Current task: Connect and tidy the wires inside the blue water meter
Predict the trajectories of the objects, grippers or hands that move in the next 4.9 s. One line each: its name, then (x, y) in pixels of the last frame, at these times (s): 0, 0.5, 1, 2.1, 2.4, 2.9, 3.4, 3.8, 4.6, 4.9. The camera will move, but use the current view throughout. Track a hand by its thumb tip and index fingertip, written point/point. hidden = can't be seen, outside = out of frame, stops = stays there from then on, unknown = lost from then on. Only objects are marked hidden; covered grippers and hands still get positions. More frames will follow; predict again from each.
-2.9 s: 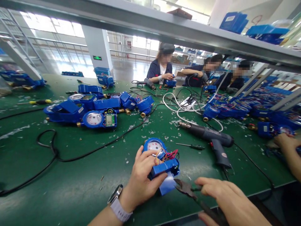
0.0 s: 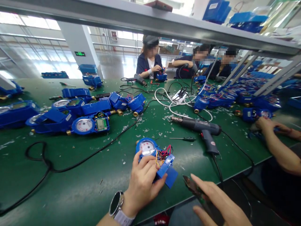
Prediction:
blue water meter with wired cover: (155, 159) (156, 156) (155, 155) (154, 155) (153, 155) (153, 155) (152, 155) (153, 157) (155, 166) (149, 171)
black cutting pliers: (200, 196) (189, 179) (189, 178) (186, 173) (186, 173) (185, 172) (185, 173) (191, 152) (182, 156) (182, 156)
left hand: (164, 172)/(164, 168) (166, 169)/(167, 165) (165, 170)/(166, 166) (163, 168)/(164, 167) (163, 168)/(164, 165) (162, 167)/(163, 166) (161, 165)/(162, 166) (155, 167)/(155, 163) (157, 171)/(157, 164) (147, 185)/(141, 160)
right hand: (199, 197)/(192, 175) (196, 181)/(183, 164) (198, 181)/(182, 162) (209, 181)/(180, 159) (206, 181)/(179, 159) (205, 180)/(179, 160) (194, 179)/(175, 162) (188, 153)/(186, 143) (169, 164)/(165, 167) (160, 185)/(158, 190)

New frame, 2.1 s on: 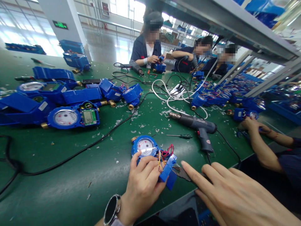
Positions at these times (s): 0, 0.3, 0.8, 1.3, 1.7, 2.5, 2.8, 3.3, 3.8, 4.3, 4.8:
blue water meter with wired cover: (153, 157) (153, 157) (152, 157) (152, 157) (153, 160) (157, 172) (149, 178) (140, 187) (139, 184) (139, 184) (137, 181)
black cutting pliers: (188, 177) (188, 177) (188, 177) (188, 178) (190, 151) (180, 154) stops
left hand: (164, 172)/(165, 171) (163, 172)/(166, 170) (163, 172)/(164, 170) (162, 170)/(163, 170) (154, 171)/(155, 167) (158, 178)/(159, 169) (146, 192)/(138, 163) outside/(136, 184) outside/(134, 180) (136, 224)/(131, 176) (126, 218)/(128, 168)
right hand: (216, 189)/(185, 164) (213, 190)/(184, 165) (213, 190)/(183, 165) (201, 189)/(179, 168) (188, 154)/(185, 142) (172, 169)/(167, 172) (163, 196)/(160, 202) (153, 206)/(151, 211) (148, 204)/(148, 199) (152, 219)/(149, 221) (148, 213)/(145, 201)

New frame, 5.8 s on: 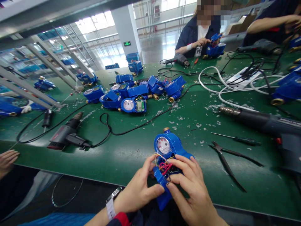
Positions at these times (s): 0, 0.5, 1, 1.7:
blue water meter with wired cover: (168, 158) (168, 159) (174, 163) (176, 164)
dark gray heat gun: (278, 128) (278, 128) (278, 128) (286, 131)
left hand: (165, 186)/(159, 155) (167, 200)/(162, 161) (168, 204)/(164, 160) (179, 201)/(163, 170)
right hand: (173, 180)/(168, 184) (169, 178)/(166, 183) (206, 177)/(206, 167) (292, 135)/(289, 144)

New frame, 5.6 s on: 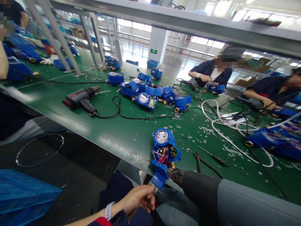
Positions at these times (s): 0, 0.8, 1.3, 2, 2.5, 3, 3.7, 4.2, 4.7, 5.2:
blue water meter with wired cover: (163, 153) (159, 151) (157, 150) (158, 151) (157, 151) (155, 152) stops
black cutting pliers: hidden hidden hidden (205, 166) (203, 166) (190, 188) (176, 180) (172, 177) (173, 179) (173, 179)
dark gray heat gun: hidden hidden outside (242, 148) stops

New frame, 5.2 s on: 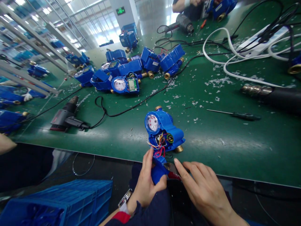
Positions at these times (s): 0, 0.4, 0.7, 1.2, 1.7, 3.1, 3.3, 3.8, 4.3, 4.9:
blue water meter with wired cover: (162, 137) (162, 137) (162, 137) (167, 143) (166, 142) stops
black cutting pliers: (178, 170) (176, 170) (177, 169) (195, 168) (183, 174) (184, 175) (183, 174) (181, 171) (182, 174) (181, 174)
left hand: (161, 175)/(153, 148) (162, 173)/(152, 148) (161, 175)/(151, 147) (166, 181)/(153, 150) (169, 181)/(158, 151) (170, 179)/(157, 150) (170, 179)/(157, 151) stops
right hand: (187, 174)/(175, 161) (183, 173)/(172, 160) (189, 172)/(172, 159) (195, 170)/(186, 153) (190, 180)/(177, 166) (191, 179)/(182, 163) (189, 178)/(178, 164) (190, 177)/(179, 163) (191, 179)/(180, 166) (187, 181)/(178, 165)

